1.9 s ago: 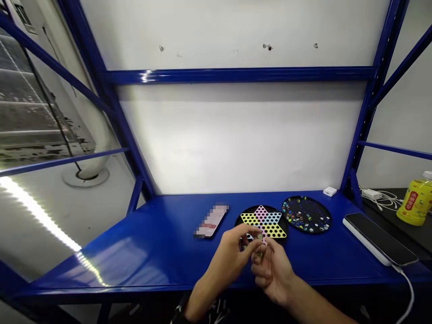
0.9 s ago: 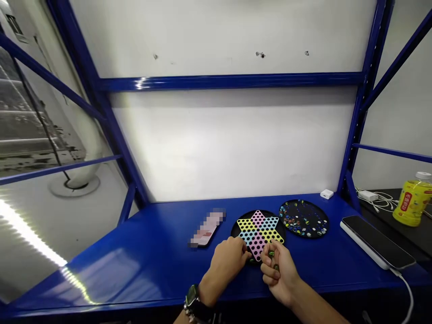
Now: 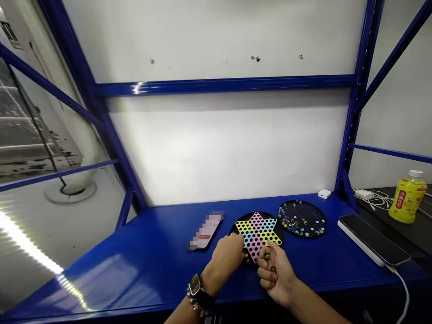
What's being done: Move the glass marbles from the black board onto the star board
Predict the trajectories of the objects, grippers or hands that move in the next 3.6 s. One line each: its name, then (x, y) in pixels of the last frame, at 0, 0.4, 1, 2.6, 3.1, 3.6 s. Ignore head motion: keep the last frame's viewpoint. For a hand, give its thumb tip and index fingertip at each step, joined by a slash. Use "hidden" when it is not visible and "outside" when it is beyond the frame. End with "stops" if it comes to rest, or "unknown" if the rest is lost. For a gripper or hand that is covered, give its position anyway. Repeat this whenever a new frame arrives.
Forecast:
left hand: (242, 256)/(241, 251) (245, 254)/(245, 255) (251, 256)/(251, 257) (242, 250)/(246, 248) (294, 215)/(296, 215) (280, 206)/(284, 205)
right hand: (265, 240)/(263, 255) (267, 240)/(264, 254) (266, 244)/(265, 256) (303, 204)/(302, 213) (313, 195)/(309, 204) (310, 196)/(307, 207)

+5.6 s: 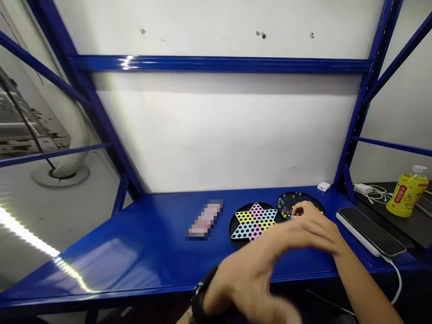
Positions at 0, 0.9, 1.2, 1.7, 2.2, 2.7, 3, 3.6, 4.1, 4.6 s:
blue glass marble: hidden hidden hidden hidden hidden (285, 217) (275, 223) hidden hidden hidden
blue glass marble: hidden hidden hidden hidden hidden hidden hidden (284, 209) (274, 219) hidden
left hand: (284, 257)/(284, 234) (239, 211)/(239, 209) (239, 211)/(239, 209) (239, 211)/(240, 210) (238, 209)/(240, 211) stops
right hand: (294, 217)/(294, 218) (297, 218)/(299, 219) (296, 212)/(297, 217) (292, 216)/(290, 217) (288, 220)/(285, 220) (288, 220)/(288, 221) (276, 224)/(276, 223) (286, 211)/(284, 211) (275, 219)/(275, 217) (304, 195)/(298, 191)

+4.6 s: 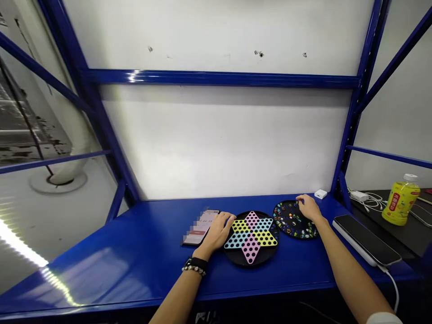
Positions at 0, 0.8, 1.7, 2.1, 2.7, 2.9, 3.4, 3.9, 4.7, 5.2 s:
blue glass marble: hidden hidden hidden (312, 226) (273, 229) hidden hidden hidden hidden hidden
right hand: (301, 202)/(296, 199) (292, 204)/(291, 205) (301, 216)/(304, 217) (316, 232)/(314, 229) (275, 230)/(273, 232) (284, 205)/(281, 209) (298, 210)/(301, 213) (300, 222)/(300, 220) (279, 205)/(279, 204) (283, 203)/(286, 206)

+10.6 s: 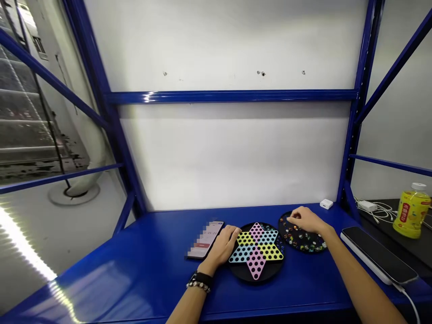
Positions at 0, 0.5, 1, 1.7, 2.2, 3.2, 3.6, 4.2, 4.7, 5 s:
left hand: (237, 228)/(242, 233) (238, 228)/(242, 234) (239, 229)/(242, 234) (239, 229)/(242, 234) (239, 229)/(242, 233) (239, 229)/(242, 233) (239, 229)/(242, 234) (235, 223)/(236, 232) (224, 219)/(215, 234) (225, 225)/(214, 237)
right hand: (287, 218)/(291, 224) (311, 253)/(310, 251) (295, 242)/(298, 246) (282, 213)/(280, 216) (284, 231)/(281, 220) (289, 228)/(285, 227) (287, 231)/(286, 230) (283, 228)/(283, 227) (283, 227)/(283, 227) (281, 220)/(279, 222)

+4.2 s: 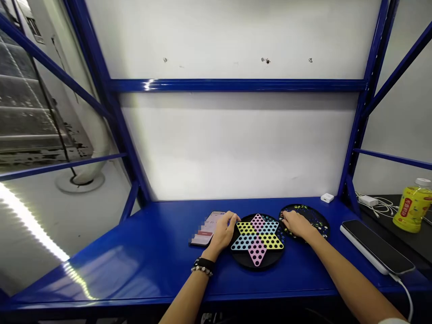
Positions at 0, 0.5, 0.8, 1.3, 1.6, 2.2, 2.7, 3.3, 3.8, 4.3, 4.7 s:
handful of red glass marbles: (286, 214) (283, 212) (282, 211) (257, 214) (245, 216) (251, 213) (248, 218) stops
left hand: (237, 213)/(237, 222) (226, 209)/(217, 222) (227, 215)/(217, 225) (225, 222)/(224, 225) (229, 227)/(225, 226) (243, 219)/(240, 223) (237, 225)/(239, 231) (239, 224)/(245, 214) (239, 228)/(247, 220) (239, 228)/(248, 224) (235, 226)/(244, 219)
right hand: (284, 220)/(284, 219) (283, 219)/(284, 219) (282, 212)/(280, 214) (246, 219)/(245, 219) (243, 219)/(244, 218) (246, 215)/(249, 216) (291, 212)/(292, 214) (304, 208)/(298, 202) (292, 214)/(289, 212) (283, 214)/(279, 215) (256, 211)/(252, 211)

